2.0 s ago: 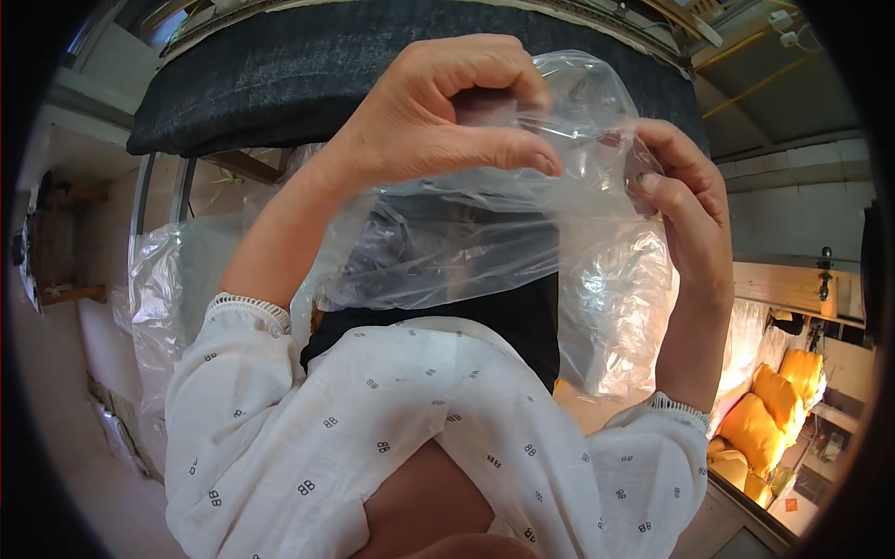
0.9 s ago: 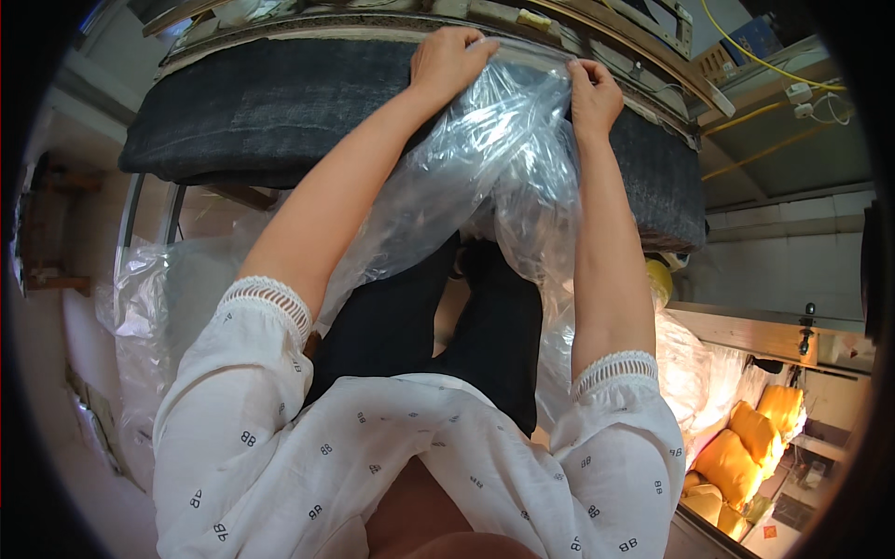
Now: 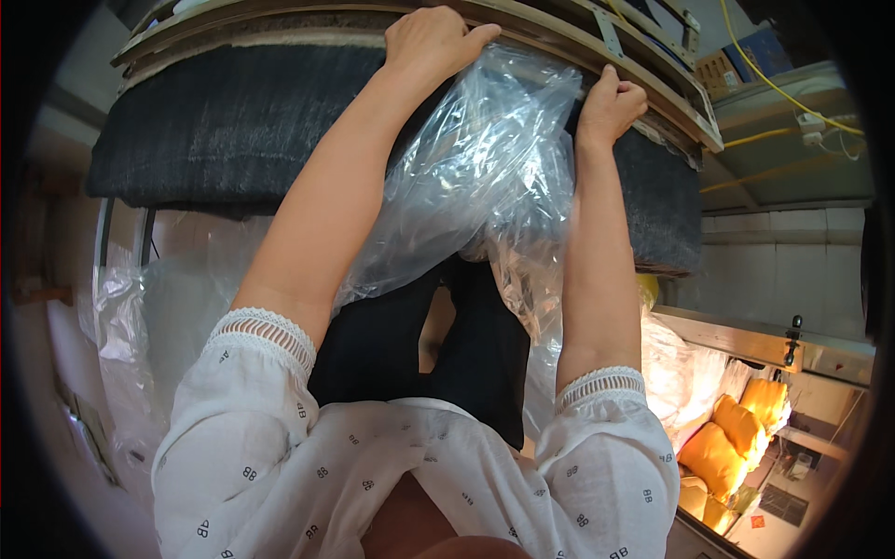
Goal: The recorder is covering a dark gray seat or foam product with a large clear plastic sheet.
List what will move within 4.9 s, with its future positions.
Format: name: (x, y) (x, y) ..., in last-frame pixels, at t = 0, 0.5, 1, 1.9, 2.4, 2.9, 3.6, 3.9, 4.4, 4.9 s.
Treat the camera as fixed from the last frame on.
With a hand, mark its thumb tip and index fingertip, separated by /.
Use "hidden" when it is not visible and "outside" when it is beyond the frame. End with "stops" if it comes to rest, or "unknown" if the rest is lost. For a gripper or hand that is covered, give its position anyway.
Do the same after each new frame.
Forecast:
large clear plastic sheet: (475, 175) (479, 224) (511, 332) (507, 351) (492, 236) (417, 245) (367, 205) (278, 227) (389, 349) (488, 311)
left hand: (496, 38)/(456, 45) (535, 69)/(531, 39) (704, 247)/(706, 236) (113, 116)/(109, 118) (105, 140)/(101, 143) (161, 73)/(162, 75) (128, 84)/(132, 83) (128, 91)/(130, 93) (134, 89)/(134, 92) (159, 75)/(154, 77)
right hand: (606, 69)/(618, 86) (591, 152)/(592, 152) (607, 260)/(589, 245) (720, 374)/(719, 379) (696, 234)/(697, 218) (707, 207)/(699, 206) (232, 264)/(232, 217) (288, 360)/(296, 352) (720, 432)/(723, 417) (808, 348)/(817, 339)

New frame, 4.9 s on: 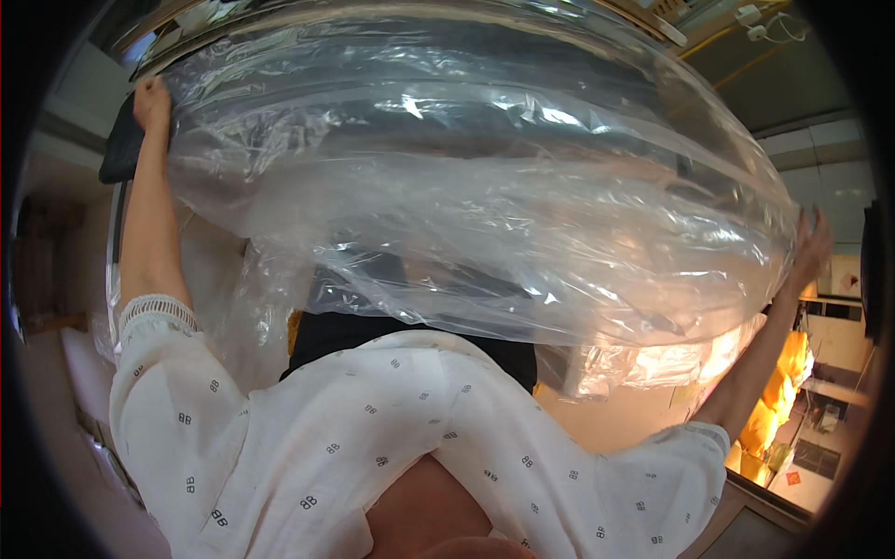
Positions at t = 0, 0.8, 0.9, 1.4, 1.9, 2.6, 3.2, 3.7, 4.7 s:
large clear plastic sheet: (461, 196) (443, 166) (444, 165) (439, 188) (439, 200) (350, 161) (342, 145) (367, 147) (498, 217)
left hand: (158, 80)/(153, 84) (121, 127)/(118, 127) (120, 128)/(117, 128) (105, 135)/(101, 139) (79, 226)/(83, 219) (155, 65)/(154, 65) (153, 61)/(154, 67) (128, 88)/(133, 85) (491, 92)/(484, 87)
right hand: (809, 227)/(816, 217) (630, 79)/(639, 73) (636, 76)/(638, 77) (626, 126)/(631, 131) (619, 111)/(622, 107) (645, 66)/(646, 67) (652, 62)/(660, 75) (632, 72)/(638, 74) (632, 259)/(639, 264)

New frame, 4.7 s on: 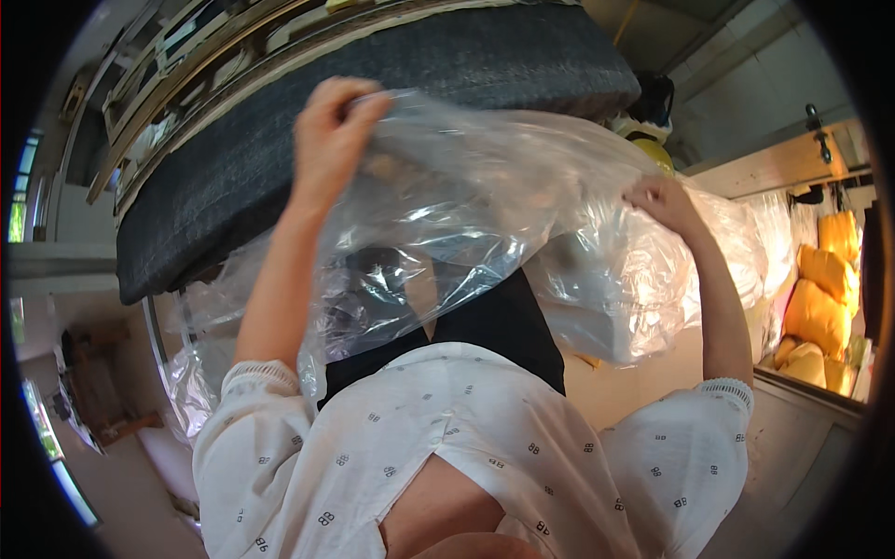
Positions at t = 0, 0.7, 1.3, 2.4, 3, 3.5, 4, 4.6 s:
large clear plastic sheet: (454, 217) (458, 181) (358, 222) (342, 337) (345, 285) (356, 226) (397, 207) (393, 202)
left hand: (379, 104)/(373, 102) (130, 266)/(130, 269) (139, 223)/(140, 225) (129, 207)/(130, 210) (135, 213)/(133, 218) (144, 205)/(140, 208) (144, 198)/(141, 203) (136, 236)/(132, 242)
right hand: (632, 204)/(643, 206) (736, 18)/(735, 9) (624, 40)/(627, 35) (424, 432)/(415, 434) (425, 214)/(413, 211) (593, 192)/(604, 160) (745, 85)/(780, 68) (590, 51)/(607, 25)

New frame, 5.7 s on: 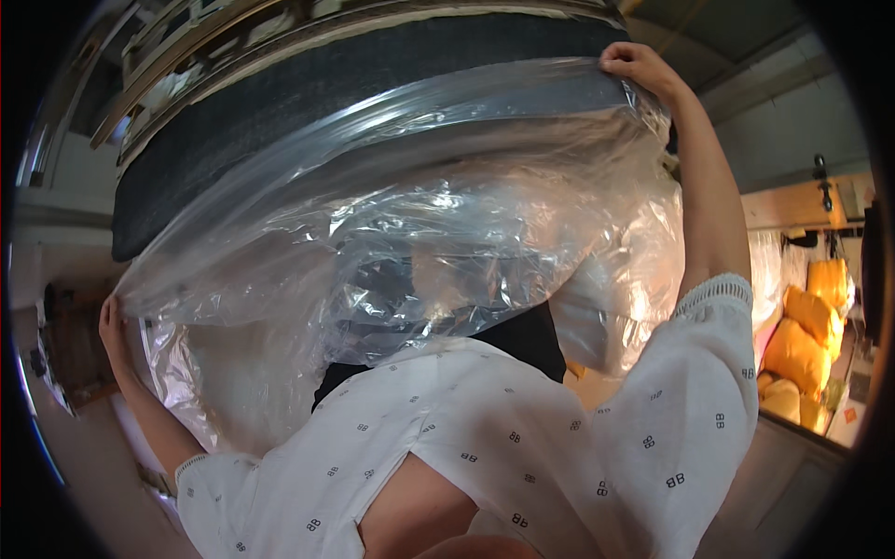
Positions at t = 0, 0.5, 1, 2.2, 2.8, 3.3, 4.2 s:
large clear plastic sheet: (399, 217) (335, 212) (320, 190) (369, 179) (489, 201) (506, 171) (378, 208)
left hand: (112, 300)/(114, 295) (122, 182)/(121, 184) (128, 149)/(129, 152) (90, 182)/(80, 185) (416, 58)/(411, 57) (149, 197)/(154, 201) (162, 146)/(164, 151)
right hand: (604, 69)/(604, 68) (612, 22)/(614, 18) (598, 7)/(603, 10) (589, 44)/(597, 58) (655, 281)/(661, 282) (782, 78)/(776, 72) (622, 41)/(630, 33)

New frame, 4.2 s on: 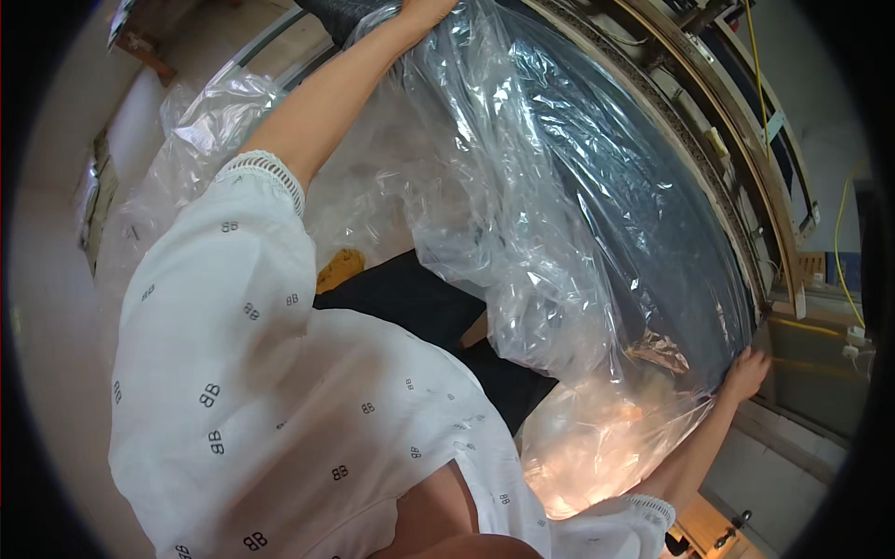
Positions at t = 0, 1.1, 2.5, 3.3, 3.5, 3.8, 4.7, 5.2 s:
large clear plastic sheet: (531, 238) (595, 303) (554, 286) (587, 257) (563, 250) (546, 226) (559, 213) (563, 213)
right hand: (752, 337)/(760, 336) outside/(746, 558) (725, 363)/(723, 367) (783, 341)/(779, 338) (771, 321)/(766, 322) (759, 307)/(760, 307) (776, 306)/(768, 316) (756, 311)/(747, 305)

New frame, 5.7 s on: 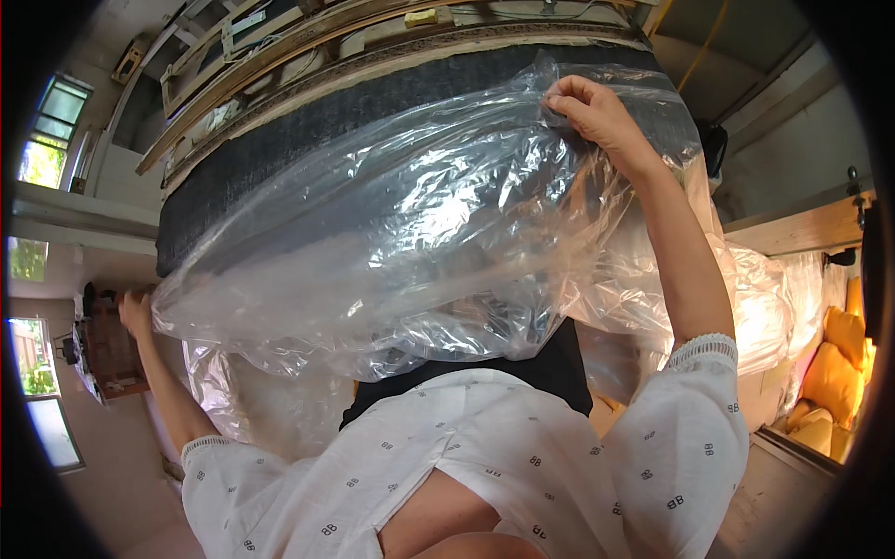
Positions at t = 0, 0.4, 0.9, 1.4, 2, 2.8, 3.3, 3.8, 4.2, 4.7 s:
large clear plastic sheet: (413, 238) (444, 240) (464, 255) (424, 234) (424, 196) (414, 190) (400, 253) (458, 272) (482, 256) (469, 248)
left hand: (138, 296)/(130, 292) (344, 165)/(331, 160) (313, 260)/(298, 259) (214, 228)/(218, 230) (265, 97)/(264, 96) (238, 111)/(240, 112) (192, 296)/(204, 296) (436, 164)/(442, 140) (521, 147)/(527, 138) (255, 120)/(254, 115)
right hand: (545, 98)/(542, 97) (552, 81)/(559, 89) (557, 104)/(567, 107) (565, 14)/(566, 19) (536, 21)/(545, 21) (561, 5)/(568, 17) (504, 122)/(509, 109) (529, 167)/(531, 138) (589, 137)/(577, 124) (624, 287)/(626, 283)

